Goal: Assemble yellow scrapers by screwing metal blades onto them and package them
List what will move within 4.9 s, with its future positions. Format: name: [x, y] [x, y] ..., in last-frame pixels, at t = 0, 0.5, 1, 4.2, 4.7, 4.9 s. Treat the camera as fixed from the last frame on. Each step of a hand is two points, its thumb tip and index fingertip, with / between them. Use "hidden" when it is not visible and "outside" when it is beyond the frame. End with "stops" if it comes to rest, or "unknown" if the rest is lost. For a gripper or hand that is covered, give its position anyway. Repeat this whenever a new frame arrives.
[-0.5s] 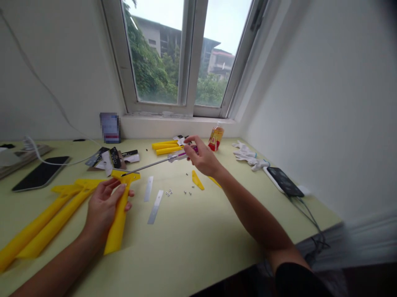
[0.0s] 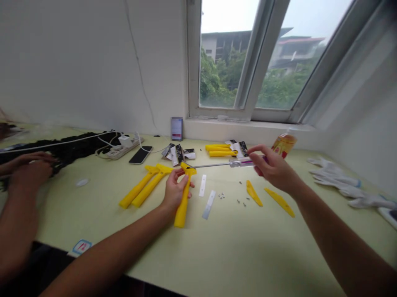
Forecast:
screwdriver with clear purple handle: [232, 164] [235, 163] [235, 162] [275, 181] [282, 184] [282, 184]
yellow scraper: [184, 195] [182, 198] [183, 198] [219, 148] stops
yellow scraper: [151, 185] [151, 185] [151, 185] hidden [156, 178] [158, 181]
left hand: [191, 175]/[185, 172] [190, 173]/[186, 172] [191, 174]/[188, 172] [174, 181]/[176, 173] [164, 183]/[164, 175] [165, 183]/[166, 175]
right hand: [249, 158]/[246, 152] [249, 164]/[250, 147] [249, 153]/[250, 153] [264, 188]/[262, 184] [204, 176]/[201, 171] [187, 162]/[187, 158]

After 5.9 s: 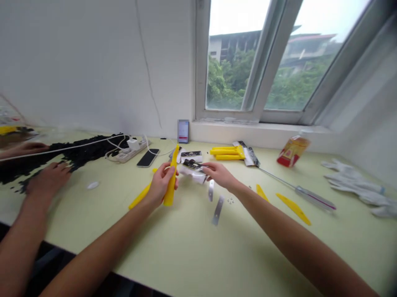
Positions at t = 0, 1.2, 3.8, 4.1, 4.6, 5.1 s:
yellow scraper: [171, 178] [198, 205] [197, 202] [200, 208] [204, 211] [205, 215]
black and white packaging card: [192, 170] [185, 175] stops
metal blade: [218, 210] [218, 210] [218, 210] [242, 186] [229, 186] [230, 190]
left hand: [178, 167]/[176, 167] [210, 197]/[205, 190] [201, 189]/[214, 188] [205, 195]/[220, 196] [209, 200]/[224, 205] [210, 204]/[224, 210]
right hand: [205, 168]/[202, 169] [265, 199]/[258, 192] [266, 278]/[256, 269] [238, 184]/[237, 153] [224, 183]/[223, 149] [224, 185]/[222, 153]

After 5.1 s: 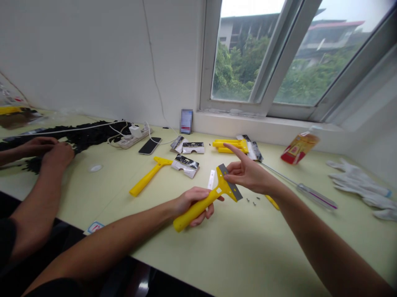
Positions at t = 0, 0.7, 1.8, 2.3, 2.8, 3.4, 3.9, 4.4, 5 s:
yellow scraper: [203, 204] [203, 202] [202, 203] [199, 209] [202, 216] [199, 217] [196, 210] [194, 206] [196, 211]
metal blade: [230, 182] [230, 181] [230, 182] [226, 183] [226, 188] [221, 189] [215, 183] [210, 175] [211, 177]
left hand: [210, 194]/[223, 201] [208, 192]/[224, 200] [208, 191]/[223, 201] [210, 192]/[222, 194] [221, 188]/[221, 196] [218, 188]/[217, 197] [213, 183]/[211, 190] [208, 177]/[207, 184] [209, 179]/[208, 186]
right hand: [225, 177]/[225, 145] [224, 175]/[223, 149] [225, 176]/[222, 150] [224, 183]/[220, 153] [225, 187]/[218, 157] [227, 184]/[216, 165] [236, 190]/[231, 192] [242, 179]/[237, 182] [265, 190]/[263, 182]

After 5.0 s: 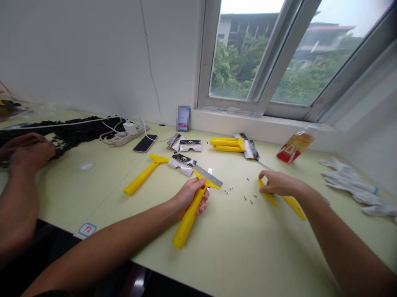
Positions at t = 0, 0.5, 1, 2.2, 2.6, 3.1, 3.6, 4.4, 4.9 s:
yellow scraper: [193, 210] [196, 215] [196, 217] [196, 218] [194, 211] [193, 213] stops
metal blade: [208, 176] [217, 186] [217, 186] [215, 179] [214, 179] [218, 183] [218, 184] [219, 186] [218, 188]
yellow plastic clamp plate: [267, 193] [248, 185] [223, 175] [216, 189] [211, 182] [215, 188] [215, 188] [215, 190] [215, 192]
left hand: [207, 177]/[205, 185] [213, 185]/[212, 193] [214, 186]/[213, 193] [214, 185]/[216, 193] [212, 179]/[210, 191] [215, 187]/[213, 198] [215, 188]/[214, 198] [216, 190]/[213, 202] [217, 190]/[212, 202]

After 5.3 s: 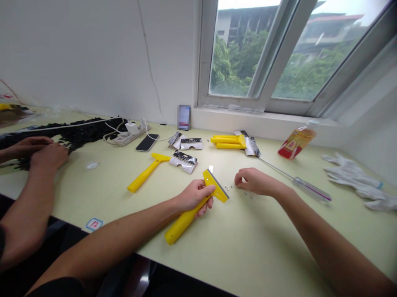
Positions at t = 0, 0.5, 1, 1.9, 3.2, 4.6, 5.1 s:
screwdriver with clear purple handle: [295, 181] [295, 181] [295, 181] [295, 181] [295, 181] [295, 181] [288, 173]
yellow scraper: [193, 211] [194, 213] [196, 220] [207, 198] [202, 192] [198, 200] [192, 194]
metal blade: [218, 183] [220, 186] [230, 204] [231, 190] [224, 181] [217, 167] [206, 160]
yellow plastic clamp plate: [215, 186] [216, 189] [222, 198] [225, 188] [220, 183] [214, 173] [205, 165]
left hand: [217, 186]/[213, 200] [221, 188]/[214, 204] [225, 193]/[216, 214] [222, 201]/[218, 181] [205, 193]/[216, 184] [218, 195]/[218, 178] [209, 182]/[207, 167]
right hand: [239, 185]/[237, 187] [232, 182]/[234, 183] [218, 187]/[218, 189] [217, 178]/[219, 167] [246, 184]/[240, 182] [223, 177]/[228, 171] [267, 170]/[268, 164]

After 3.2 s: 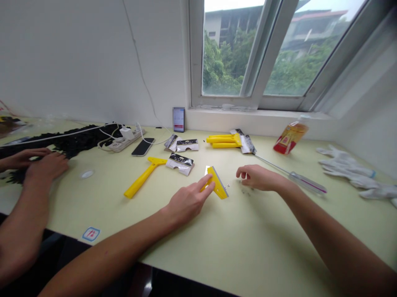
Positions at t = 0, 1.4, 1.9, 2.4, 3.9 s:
screwdriver with clear purple handle: [291, 175] [291, 175] [283, 168] [292, 162] [248, 165]
yellow scraper: [200, 194] [195, 202] [189, 197] stops
metal blade: [221, 181] [212, 168] [201, 161] [199, 161] [195, 160]
yellow plastic clamp plate: [217, 183] [210, 174] [200, 166] [198, 166] [194, 165]
left hand: [202, 194]/[213, 185] [214, 195]/[214, 179] [205, 183]/[203, 168] [203, 183]/[200, 166] [199, 181]/[196, 165]
right hand: [243, 182]/[238, 180] [219, 177]/[223, 170] [263, 167]/[263, 161] [295, 162]/[291, 161] [273, 170]/[272, 162]

